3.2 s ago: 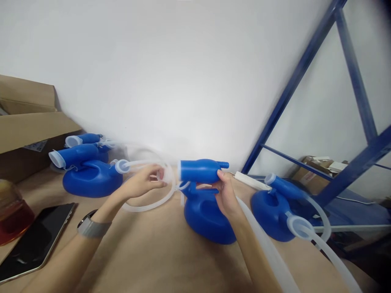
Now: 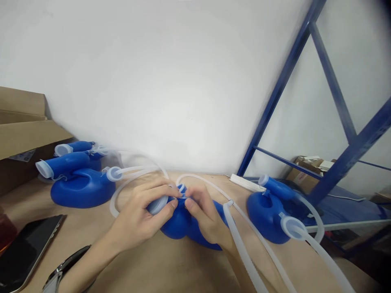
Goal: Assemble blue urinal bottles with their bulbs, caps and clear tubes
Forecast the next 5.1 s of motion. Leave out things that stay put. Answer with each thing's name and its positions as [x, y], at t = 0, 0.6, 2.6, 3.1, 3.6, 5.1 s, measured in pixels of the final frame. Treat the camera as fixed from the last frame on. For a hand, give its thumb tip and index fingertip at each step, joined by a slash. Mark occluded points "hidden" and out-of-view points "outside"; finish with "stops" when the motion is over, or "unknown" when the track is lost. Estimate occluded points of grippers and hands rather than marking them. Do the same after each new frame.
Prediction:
blue bulb with handle: [176, 220] [173, 226] [142, 192] stops
blue urinal bottle: [205, 226] [205, 226] [210, 214] [196, 212] [196, 215] [189, 222]
white bulb cap with ring: [158, 204] [155, 209] [135, 201] stops
clear tube with connector cap: [257, 234] [257, 234] [271, 249] [254, 204] [240, 228] [238, 223]
left hand: [174, 198]/[183, 200] [174, 203]/[174, 213] [168, 173]/[165, 169] [174, 178]/[176, 175] [178, 184]/[176, 175] [182, 185]/[184, 181]
right hand: [188, 199]/[182, 198] [186, 208]/[181, 210] [204, 190]/[202, 185] [196, 197]/[194, 188] [195, 196]/[193, 187] unknown

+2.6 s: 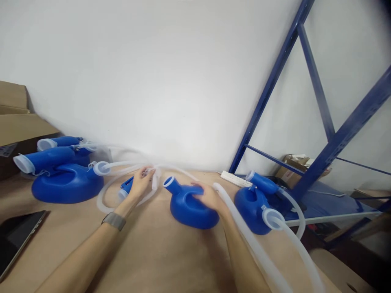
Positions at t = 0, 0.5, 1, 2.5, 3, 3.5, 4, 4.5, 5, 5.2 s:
blue bulb with handle: [127, 187] [127, 187] [127, 187] [127, 187] [127, 187] [135, 182] [134, 171] [140, 160] [150, 168] [173, 183]
blue urinal bottle: [192, 207] [182, 206] [180, 209] [170, 214] [167, 214] [169, 208] stops
white bulb cap with ring: [123, 195] [123, 195] [123, 195] [123, 195] [123, 195] [119, 183] [114, 168] [119, 158] [128, 165] [148, 180]
clear tube with connector cap: [250, 240] [236, 198] [223, 220] [221, 216] [222, 219] [229, 208] [275, 197] [295, 206] [306, 207] [293, 198]
left hand: [157, 168]/[155, 165] [162, 173]/[165, 170] [167, 179]/[165, 170] [171, 180]/[172, 177] [169, 182]/[171, 178] [144, 180]/[137, 177] [132, 174]/[130, 164] [141, 160]/[137, 151] [150, 173]/[150, 159] [170, 193]/[170, 172]
right hand: [190, 185]/[189, 180] [184, 193]/[183, 183] [183, 192]/[182, 183] unknown

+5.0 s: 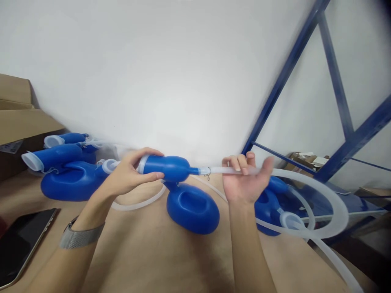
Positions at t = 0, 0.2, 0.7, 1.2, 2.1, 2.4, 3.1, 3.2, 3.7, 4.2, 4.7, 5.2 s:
blue bulb with handle: [168, 168] [197, 186] [191, 171] [203, 180] [213, 189] [163, 163] [167, 168] [172, 171] [197, 179] [189, 177] [162, 160] [163, 160]
white bulb cap with ring: [142, 164] [165, 181] [154, 179] [170, 189] [175, 203] [124, 163] [131, 163] [137, 165] [167, 191] [162, 189] [131, 157] [133, 158]
clear tube with connector cap: [339, 212] [324, 201] [349, 205] [361, 206] [358, 201] [333, 211] [342, 189] [347, 190] [349, 205] [324, 222] [354, 205] [373, 201]
left hand: [166, 173]/[163, 158] [190, 194]/[189, 172] [182, 182]/[185, 166] [198, 193]/[198, 182] [210, 199]/[195, 186] [159, 157]/[147, 149] [166, 163]/[158, 154] [174, 169]/[163, 155] [205, 192]/[188, 171] [198, 187]/[180, 168] [168, 167]/[152, 149] [172, 168]/[153, 149]
right hand: [279, 150]/[251, 161] [251, 147]/[241, 161] [266, 150]/[257, 159] [275, 150]/[267, 162] [335, 158]/[308, 187] [251, 163]/[241, 154] [219, 161]/[215, 169] [221, 156]/[219, 170] [231, 150]/[224, 151] [224, 151]/[216, 149] [200, 159]/[198, 152] [198, 162]/[195, 165]

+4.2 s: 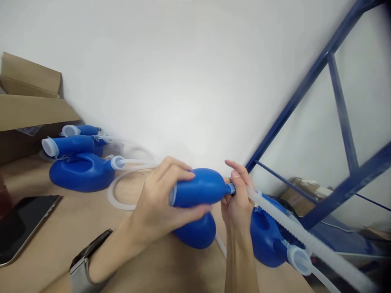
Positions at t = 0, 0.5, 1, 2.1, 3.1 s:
blue bulb with handle: [201, 187] [175, 166] [177, 167] [183, 167] [184, 172]
white bulb cap with ring: [173, 194] [147, 158] [148, 160] hidden [149, 175]
clear tube with connector cap: [324, 252] [354, 240] [372, 240] [370, 267] [364, 268]
left hand: [205, 198]/[193, 177] [179, 174]/[166, 154] [183, 175]/[167, 154] [180, 180]/[182, 169] [179, 183]/[182, 165]
right hand: [232, 167]/[224, 163] [209, 171]/[206, 163] [205, 173]/[203, 176] [218, 173]/[207, 187] [211, 172]/[216, 198]

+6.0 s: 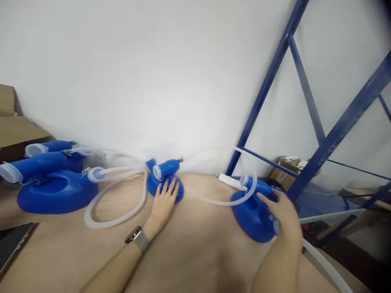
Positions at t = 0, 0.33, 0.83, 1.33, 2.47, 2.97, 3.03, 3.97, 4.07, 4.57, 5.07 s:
blue urinal bottle: [164, 185] [165, 174] stops
clear tube with connector cap: [252, 175] [252, 175] [235, 182] [214, 163] [227, 150] stops
blue bulb with handle: [263, 188] [263, 188] [243, 189] [241, 192] [157, 208] [134, 222] [129, 232] [136, 247] [141, 243] [156, 233] [151, 224]
blue urinal bottle: [254, 216] [254, 216] [241, 226] [236, 226] [230, 253] stops
white bulb cap with ring: [246, 180] [246, 180] [227, 188] [227, 188] hidden [119, 224] [117, 231] [111, 244] [115, 245] [116, 230] [98, 232]
clear tube with connector cap: [324, 262] [324, 262] [274, 210] [270, 208] [242, 194] [233, 193] [233, 195] [226, 203] [227, 203] [234, 201] [225, 205]
left hand: [173, 194]/[180, 184] [178, 186]/[183, 174] [194, 188]/[195, 179] [204, 182]/[202, 180] unknown
right hand: [255, 194]/[265, 193] [247, 211]/[245, 198] [234, 196]/[230, 188] [222, 200]/[222, 177] [150, 214]/[157, 198] [149, 226]/[156, 202] [150, 235]/[154, 211] [148, 260]/[145, 236] [154, 253]/[149, 235] [161, 237]/[160, 219] [166, 238]/[171, 234]

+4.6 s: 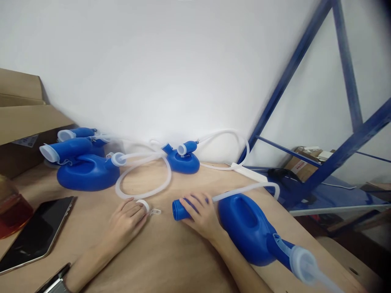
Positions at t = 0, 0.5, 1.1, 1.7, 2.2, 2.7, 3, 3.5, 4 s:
blue bulb with handle: [188, 208] [174, 201] [174, 203] [178, 207] [177, 207] [179, 209] [181, 211] [192, 221] [193, 223]
white bulb cap with ring: [143, 207] [127, 207] stops
clear tube with connector cap: [254, 186] [241, 190] [239, 189] [241, 187] [240, 190] [243, 188] [244, 186] [253, 187] [282, 171]
left hand: [145, 212]/[148, 213] [168, 214]/[166, 196] [165, 213]/[165, 197] [173, 216]/[168, 202] [171, 217]/[167, 202] [173, 217]/[167, 204] [175, 223]/[171, 206] [183, 224]/[179, 229] [182, 239]/[177, 228]
right hand: [181, 215]/[179, 200] [187, 216]/[190, 214] [194, 196]/[193, 206] [194, 195]/[197, 204] [197, 196]/[194, 203] [199, 195]/[195, 202] [208, 189]/[200, 189] [222, 170]/[221, 188] [248, 153]/[243, 171]

